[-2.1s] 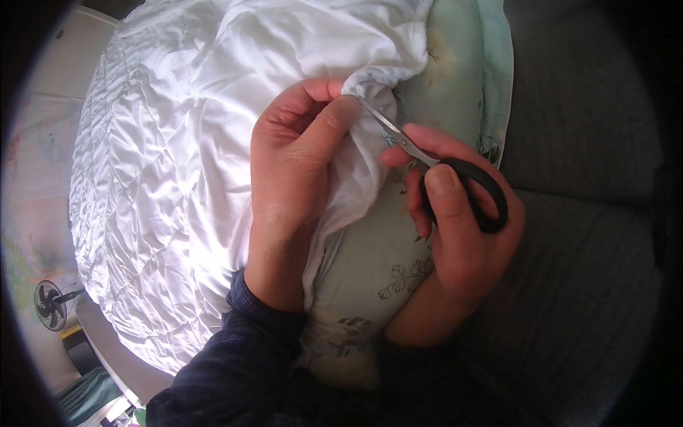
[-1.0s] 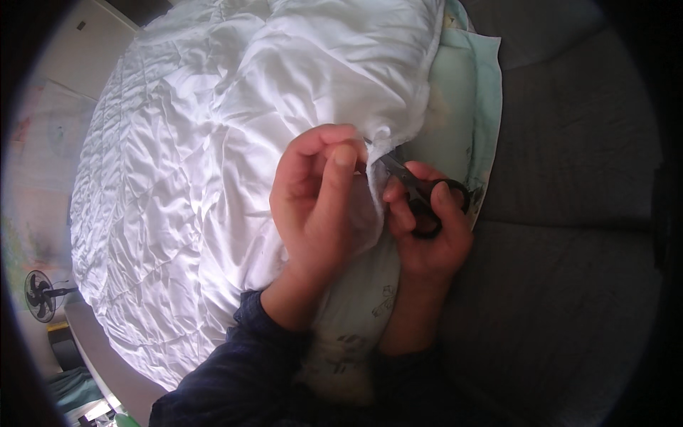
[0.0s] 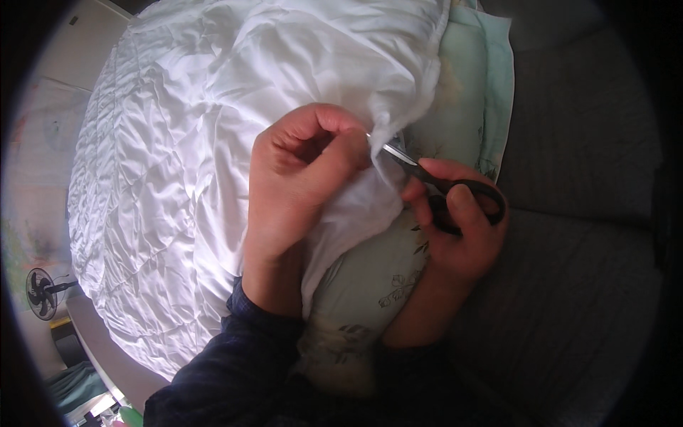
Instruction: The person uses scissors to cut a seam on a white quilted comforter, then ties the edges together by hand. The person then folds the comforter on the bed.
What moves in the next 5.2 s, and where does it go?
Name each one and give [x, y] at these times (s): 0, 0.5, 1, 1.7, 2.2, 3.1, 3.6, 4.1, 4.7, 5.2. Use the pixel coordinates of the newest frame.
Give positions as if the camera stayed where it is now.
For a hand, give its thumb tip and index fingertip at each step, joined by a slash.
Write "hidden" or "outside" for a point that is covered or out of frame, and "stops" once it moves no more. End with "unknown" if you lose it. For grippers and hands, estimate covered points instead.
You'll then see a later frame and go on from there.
black-handled scissors: [429, 178] [476, 162] [499, 140] stops
white quilted comforter: [219, 160] [226, 160] [242, 153] [248, 148] [273, 153] [261, 132] [409, 142] [262, 147] [252, 141] [199, 124]
light blue fabric tie: hidden hidden hidden [395, 144] [256, 122] [252, 69] [450, 33] [451, 58] [446, 50] [458, 40]
left hand: [357, 135]/[360, 134] [366, 138]/[366, 134] [389, 151]/[388, 146] [391, 153]/[384, 137] [142, 186]/[167, 153] [144, 111]/[157, 102] outside [268, 88]/[267, 74] [236, 54]/[236, 38] [306, 71]/[328, 30]
right hand: [457, 190]/[425, 161] [463, 154]/[489, 126] [411, 163]/[422, 156] [404, 163]/[415, 158] [423, 152]/[425, 140] [381, 73]/[370, 55] [378, 71]/[393, 52] [433, 44]/[418, 43] [427, 45]/[413, 44] [446, 44]/[432, 38]

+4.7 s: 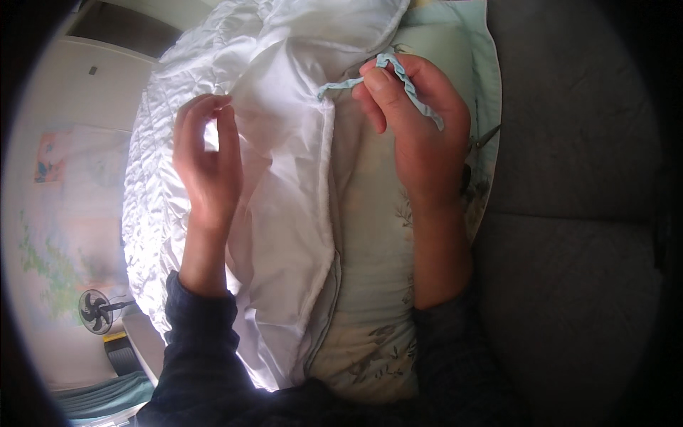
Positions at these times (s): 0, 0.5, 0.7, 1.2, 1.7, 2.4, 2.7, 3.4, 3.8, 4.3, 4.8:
white quilted comforter: [261, 181] [210, 180] [204, 183] [206, 181] [213, 181] [249, 179] [241, 177] [256, 178] [257, 183] [255, 185] [250, 188]
light blue fabric tie: [395, 66] [397, 54] [393, 57] [337, 113] [373, 77] [388, 93] [362, 110] [351, 105] [345, 102] [363, 98] [342, 95]
left hand: [230, 113]/[225, 100] [286, 118]/[294, 77] [294, 117]/[309, 85] [304, 109]/[311, 87] [316, 116]/[317, 91] [228, 108]/[236, 108] [160, 109]/[162, 106] [293, 15]/outside [319, 41]/[323, 25] [339, 96]/[343, 93] [312, 110]/[319, 89]
right hand: [373, 69]/[362, 72] [384, 65]/[372, 62] [386, 69]/[362, 59] [336, 118]/[338, 83] [341, 105]/[341, 81] [361, 102]/[357, 106] [338, 122]/[339, 120] [325, 124]/[331, 121] [352, 107]/[347, 94] [386, 94]/[378, 85] [370, 92]/[365, 86]

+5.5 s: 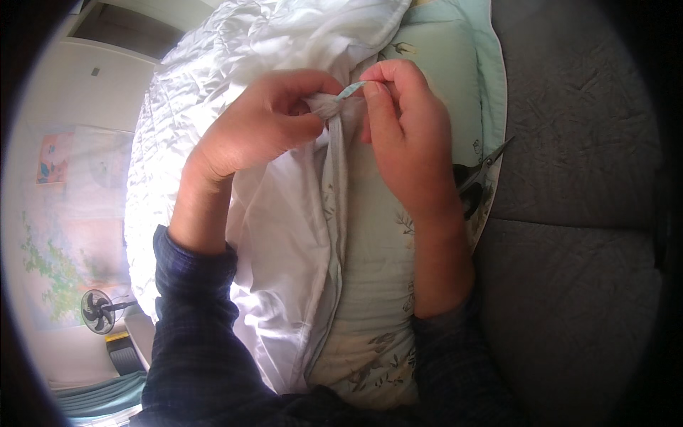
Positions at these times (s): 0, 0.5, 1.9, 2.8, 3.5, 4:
white quilted comforter: [256, 192] [265, 196] [211, 153] [232, 170] [236, 171] [220, 179]
light blue fabric tie: [351, 90] [346, 85] [386, 109] [390, 90] [397, 103] [345, 87]
left hand: [318, 120]/[337, 97] [349, 115]/[344, 111] [332, 114]/[335, 102] [349, 119]/[357, 100] [349, 119]/[352, 102] [336, 121]/[332, 109]
right hand: [370, 85]/[370, 82] [367, 81]/[369, 79] [359, 96]/[352, 89] [368, 82]/[367, 75] [366, 83]/[368, 73] [354, 119]/[359, 111]

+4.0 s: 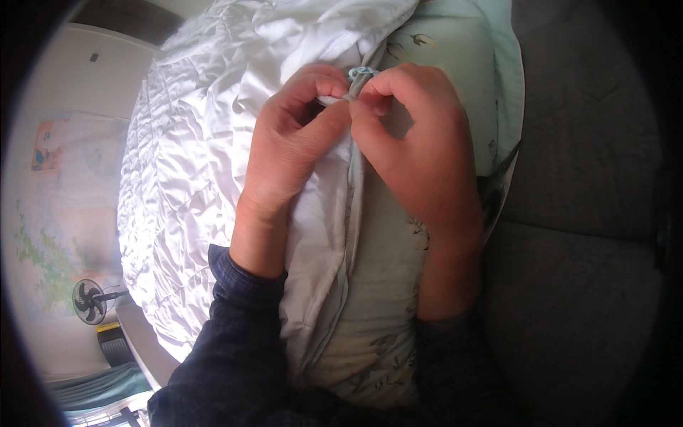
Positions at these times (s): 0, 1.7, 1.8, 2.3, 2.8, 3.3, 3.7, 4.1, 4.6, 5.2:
light blue fabric tie: [361, 74] [347, 69] [345, 69] [350, 71] [357, 65] stops
left hand: [348, 110]/[344, 96] [334, 116]/[332, 92] [334, 116]/[333, 93] [336, 121]/[331, 97] [339, 117]/[343, 97] [340, 116]/[338, 92] [334, 115]/[340, 97] [330, 109]/[341, 83] [346, 116]/[340, 88] [341, 112]/[341, 85]
right hand: [367, 108]/[374, 99] [354, 108]/[355, 102] [354, 108]/[356, 102] [355, 108]/[362, 107] [362, 108]/[357, 93] [360, 106]/[363, 97] [355, 110]/[354, 103] [362, 97]/[358, 92] [367, 100]/[364, 91] [364, 99]/[371, 98]

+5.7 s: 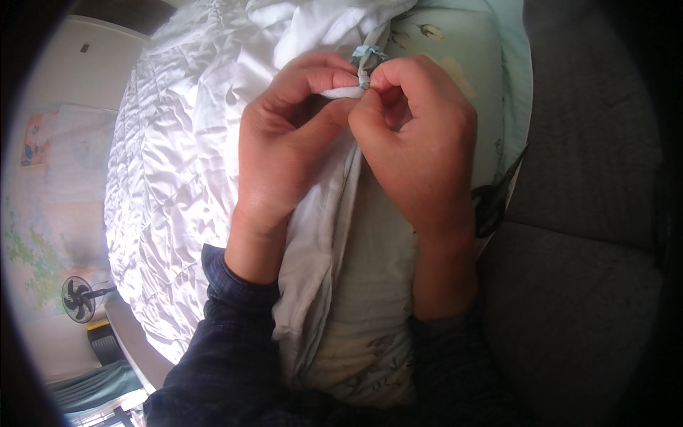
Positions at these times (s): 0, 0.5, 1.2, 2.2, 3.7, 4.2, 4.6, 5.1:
white quilted comforter: [208, 165] [219, 161] [217, 158] [203, 147] [222, 147] [230, 148] [237, 149] [234, 160]
light blue fabric tie: [366, 54] [383, 60] [371, 48] [394, 46] [424, 89] [417, 94] [411, 99] [404, 106]
left hand: [349, 106]/[354, 79] [369, 120]/[365, 86] [359, 111]/[349, 94] [385, 65]/[366, 76] [384, 108]/[386, 48] [399, 116]/[417, 85] [394, 113]/[405, 87] [376, 119]/[399, 95]
right hand: [377, 92]/[379, 86] [392, 105]/[395, 96] [365, 100]/[376, 95] [375, 116]/[384, 115] [435, 82]/[446, 106] [412, 84]/[426, 122] [408, 80]/[424, 119] [424, 79]/[422, 121]

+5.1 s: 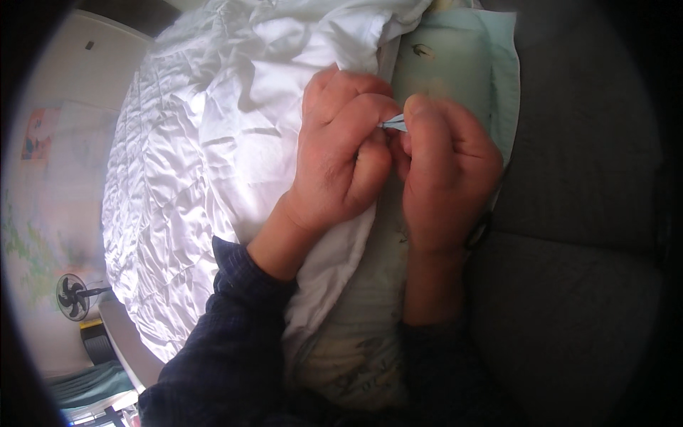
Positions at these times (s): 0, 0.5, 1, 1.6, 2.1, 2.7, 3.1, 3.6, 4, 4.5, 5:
black-handled scissors: [481, 227] [481, 227] [481, 227] [481, 227] [480, 191] [295, 315] [340, 332] [157, 391] [136, 379] [118, 386] [151, 390]
white quilted comforter: [235, 165] [239, 164] [237, 162] [249, 181] [249, 181] [249, 181] [249, 181] [190, 251] [103, 312] stops
light blue fabric tie: [395, 124] [415, 107] [389, 109] [392, 131] hidden hidden hidden hidden hidden hidden hidden
left hand: [371, 134]/[392, 113] [375, 128]/[390, 110] [369, 126]/[367, 84] [295, 315]/[283, 288] [303, 311]/[293, 279] [350, 397]/[351, 371] [229, 360]/[233, 375] [247, 360]/[251, 357] [184, 368]/[208, 371] [118, 378]/[120, 377] [148, 391]/[148, 390]
right hand: [414, 100]/[411, 138] [386, 102]/[401, 141] [402, 91]/[395, 126] [408, 115]/[406, 111] [463, 188]/[493, 176] [302, 302]/[300, 268] [359, 316]/[354, 279] [171, 388]/[163, 372] [147, 382]/[139, 367] [131, 391]/[114, 376] [138, 399]/[132, 392]

